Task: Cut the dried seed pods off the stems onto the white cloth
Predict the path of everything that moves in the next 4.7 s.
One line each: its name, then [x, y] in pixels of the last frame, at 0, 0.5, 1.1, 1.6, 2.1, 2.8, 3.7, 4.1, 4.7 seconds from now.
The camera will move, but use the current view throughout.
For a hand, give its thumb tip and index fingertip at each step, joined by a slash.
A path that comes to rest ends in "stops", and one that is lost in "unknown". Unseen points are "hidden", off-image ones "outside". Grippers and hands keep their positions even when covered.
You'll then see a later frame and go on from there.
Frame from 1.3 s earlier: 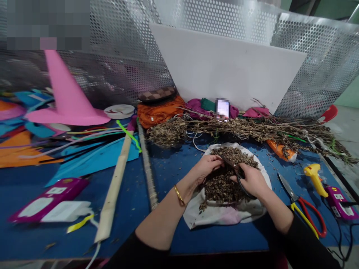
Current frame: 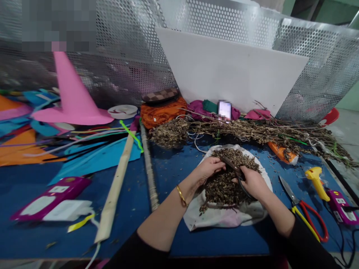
left hand: [228, 164]/[225, 169] [226, 159]/[224, 162] [227, 161]/[224, 165] [227, 165]/[226, 168] [228, 165]/[225, 169] [229, 164]/[226, 169] [227, 164]/[227, 167] [229, 165]/[227, 170] [229, 162]/[225, 165]

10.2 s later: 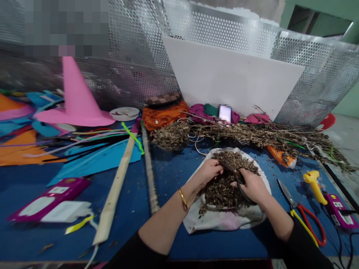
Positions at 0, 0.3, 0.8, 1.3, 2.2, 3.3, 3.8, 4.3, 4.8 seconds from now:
left hand: [225, 169]/[222, 172] [226, 168]/[222, 172] [226, 165]/[227, 166] stops

